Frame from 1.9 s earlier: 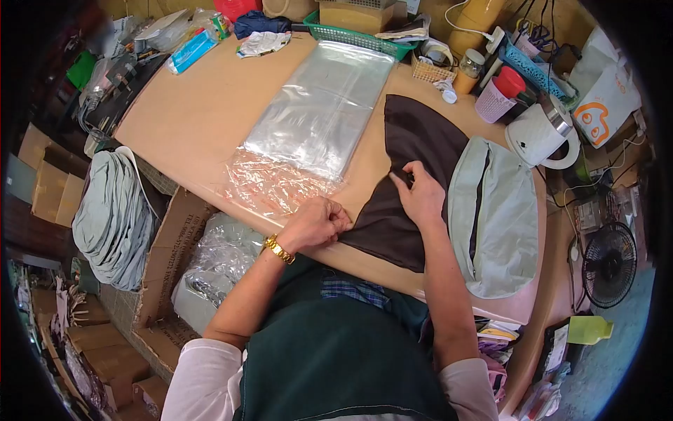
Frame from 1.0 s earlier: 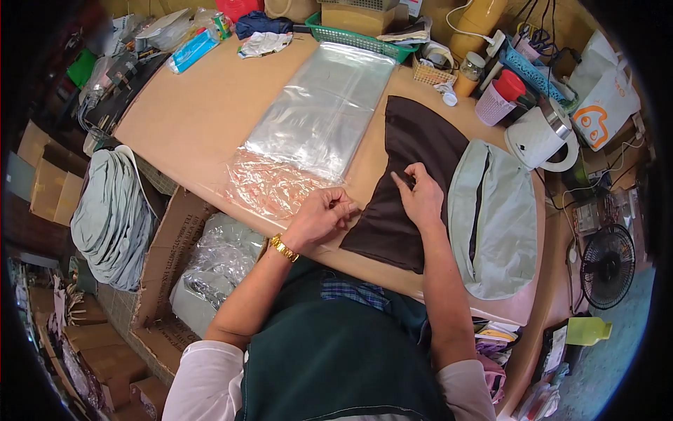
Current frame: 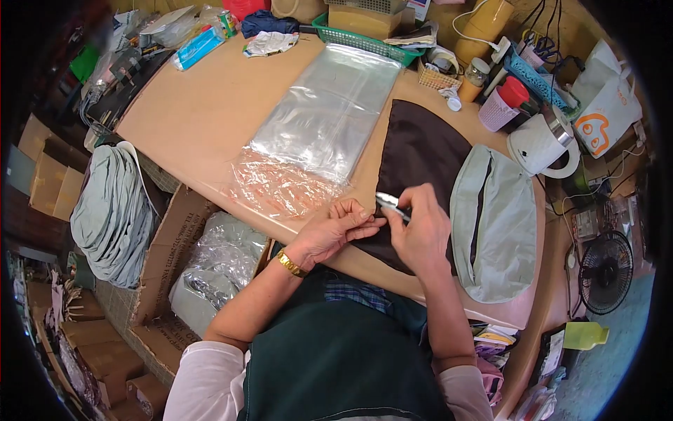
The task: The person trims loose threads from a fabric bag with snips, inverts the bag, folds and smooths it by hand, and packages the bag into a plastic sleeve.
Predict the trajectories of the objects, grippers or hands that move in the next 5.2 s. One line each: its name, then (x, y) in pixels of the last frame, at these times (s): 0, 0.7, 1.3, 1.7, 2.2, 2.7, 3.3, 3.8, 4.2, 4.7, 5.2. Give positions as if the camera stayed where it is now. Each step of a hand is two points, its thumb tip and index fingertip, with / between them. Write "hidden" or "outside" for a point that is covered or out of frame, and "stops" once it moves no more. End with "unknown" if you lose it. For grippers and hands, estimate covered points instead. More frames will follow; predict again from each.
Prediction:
black thread snips: (393, 206) (427, 185) (402, 218) (404, 218) (384, 233) (391, 225) (397, 218) (410, 221) (412, 225) (393, 227) (377, 223)
left hand: (367, 213)/(367, 217) (371, 205)/(362, 193) (362, 230)/(354, 228) (339, 210)/(338, 219) (344, 215)/(347, 224) (361, 226)/(358, 229) (359, 231)/(348, 230) (373, 225)/(379, 216) (368, 211)/(372, 210) (356, 206)/(364, 213) (357, 210)/(361, 215)
right hand: (390, 212)/(405, 203) (424, 187)/(432, 186) (386, 212)/(393, 218) (386, 212)/(393, 215) (380, 237)/(390, 227) (385, 208)/(412, 189) (376, 219)/(380, 218) (389, 214)/(395, 218) (393, 213)/(397, 219) (388, 232)/(399, 213) (389, 225)/(387, 217)

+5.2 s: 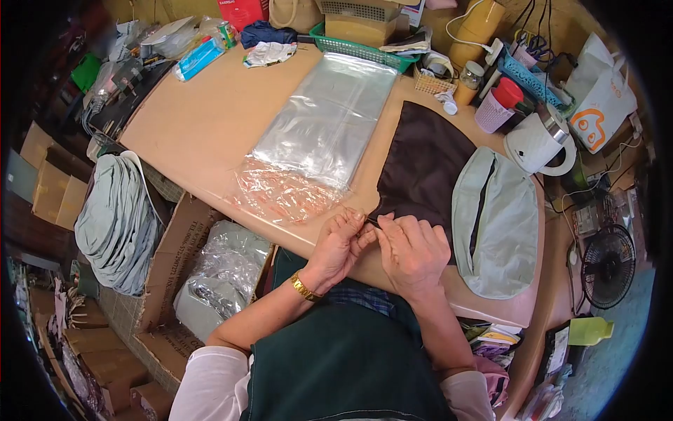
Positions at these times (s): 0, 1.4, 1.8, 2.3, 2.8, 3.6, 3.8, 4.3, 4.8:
pale green fabric bag with brown lining: (461, 201) (455, 200) (455, 200) (457, 203) (455, 201) (463, 200) (468, 208) (457, 213) (433, 228)
black thread snips: (375, 224) (387, 234) (373, 232) (417, 236) (395, 234) (446, 220) (456, 217) (476, 211) (510, 238)
left hand: (357, 213)/(360, 218) (354, 220)/(359, 228) (358, 226)/(361, 233) (316, 203)/(322, 212) (324, 209)/(327, 218) (221, 176)/(228, 193) (216, 165)/(202, 155) (350, 232)/(337, 221) (236, 237)/(221, 232)
right hand: (387, 226)/(385, 219) (386, 237)/(392, 228) (380, 240)/(384, 231) (403, 238)/(417, 221) (391, 241)/(397, 221) (389, 242)/(409, 217) (387, 254)/(399, 233) (462, 215)/(471, 196) (501, 242)/(508, 231)

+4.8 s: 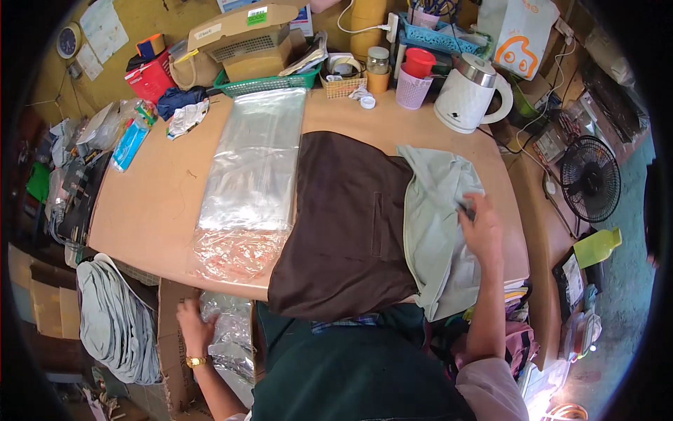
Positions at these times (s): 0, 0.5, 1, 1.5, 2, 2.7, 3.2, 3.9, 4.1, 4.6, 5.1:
pale green fabric bag with brown lining: (387, 229) (365, 235) (194, 161) (299, 214) (319, 209) (326, 229) (318, 230) (318, 235) (322, 235) (367, 163) (354, 185)
black thread snips: (466, 209) (421, 168) (378, 134) stops
left hand: (214, 305)/(200, 304) (279, 310)/(254, 302) (74, 312)/(62, 261) (359, 304)/(363, 304) (318, 221)/(314, 212) (317, 261)/(310, 254) (364, 215)/(356, 213) (316, 254)/(315, 247) (328, 237)/(327, 232) (370, 303)/(387, 296) (319, 210)/(295, 163)
right hand: (460, 216)/(464, 201) (341, 134)/(351, 117) outside (428, 236)/(420, 231) (396, 279)/(390, 269) (399, 309)/(396, 299) (407, 314)/(398, 301) (399, 318)/(403, 303) (363, 317)/(373, 301) (350, 160)/(356, 137) (395, 164)/(400, 140)

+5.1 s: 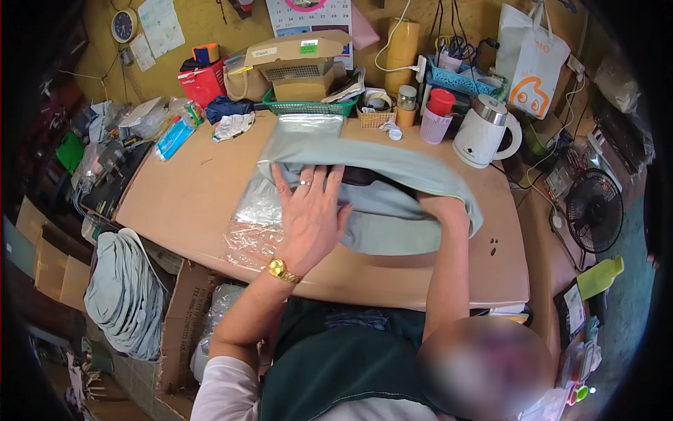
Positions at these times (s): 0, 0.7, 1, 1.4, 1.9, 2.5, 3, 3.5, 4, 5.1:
pale green fabric bag with brown lining: (376, 195) (385, 256) (359, 300) (355, 249) (344, 278) (356, 252) (364, 204) (378, 217) (380, 219) (395, 214)
left hand: (348, 205)/(336, 165) (346, 247)/(358, 232) (312, 317)/(318, 285) (276, 266)/(273, 249) (295, 275)/(291, 271) (265, 277)/(278, 252) (329, 279)/(323, 240) (350, 267)/(352, 236) (377, 249)/(376, 235) (340, 250)/(331, 249)
right hand: (411, 183)/(417, 165) (418, 273)/(424, 266) (440, 290)/(440, 277) (419, 279)/(430, 262) (410, 262)/(415, 259) (455, 296)/(437, 290) (429, 270)/(427, 240) (362, 282)/(366, 253) (367, 283)/(375, 260) (388, 256)/(389, 251)

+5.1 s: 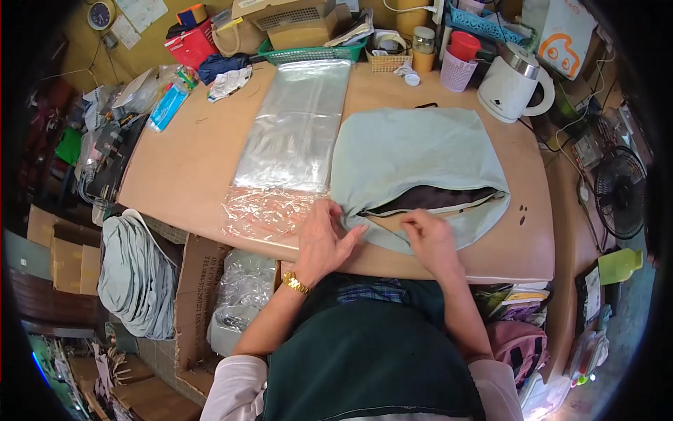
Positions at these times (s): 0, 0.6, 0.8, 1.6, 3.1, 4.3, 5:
pale green fabric bag with brown lining: (417, 174) (424, 180) (423, 181) (408, 200) (398, 197) (392, 203) (403, 195)
black thread snips: (426, 105) (426, 105) (426, 105) (426, 105) (426, 105) (426, 105) (412, 219)
left hand: (352, 218)/(342, 216) (372, 232)/(363, 238) (370, 234)/(363, 239) (328, 245)/(326, 237) (346, 233)/(345, 231) (350, 231)/(351, 232) (359, 231)/(360, 230)
right hand: (409, 224)/(409, 218) (377, 237)/(387, 227) (381, 243)/(386, 230) (499, 221)/(504, 224) (357, 229)/(359, 228) (427, 105)/(422, 97) (391, 222)/(391, 237)

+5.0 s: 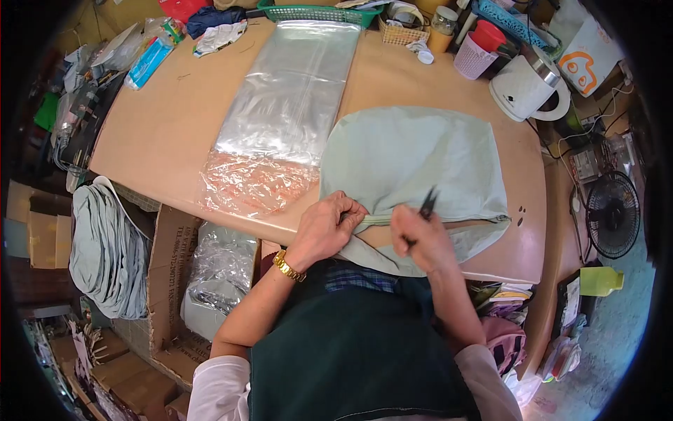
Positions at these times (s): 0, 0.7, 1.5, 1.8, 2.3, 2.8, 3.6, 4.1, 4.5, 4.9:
black thread snips: (425, 210) (383, 239) (402, 225) (371, 236) (420, 220) (396, 217) (400, 209) (391, 226) (385, 227) (383, 227)
left hand: (360, 215)/(361, 214) (365, 226)/(362, 225) (365, 225)/(366, 221) (367, 230)/(368, 224) (366, 225)/(366, 225) (368, 227)/(371, 212) (370, 218)/(365, 218) stops
right hand: (402, 212)/(399, 228) (377, 224)/(379, 220) (387, 218)/(390, 214) (384, 228)/(382, 224) (397, 213)/(402, 213) (390, 218)/(394, 212) (391, 214)/(397, 202) (389, 235)/(402, 222) (385, 236)/(398, 222) (385, 236)/(397, 227)

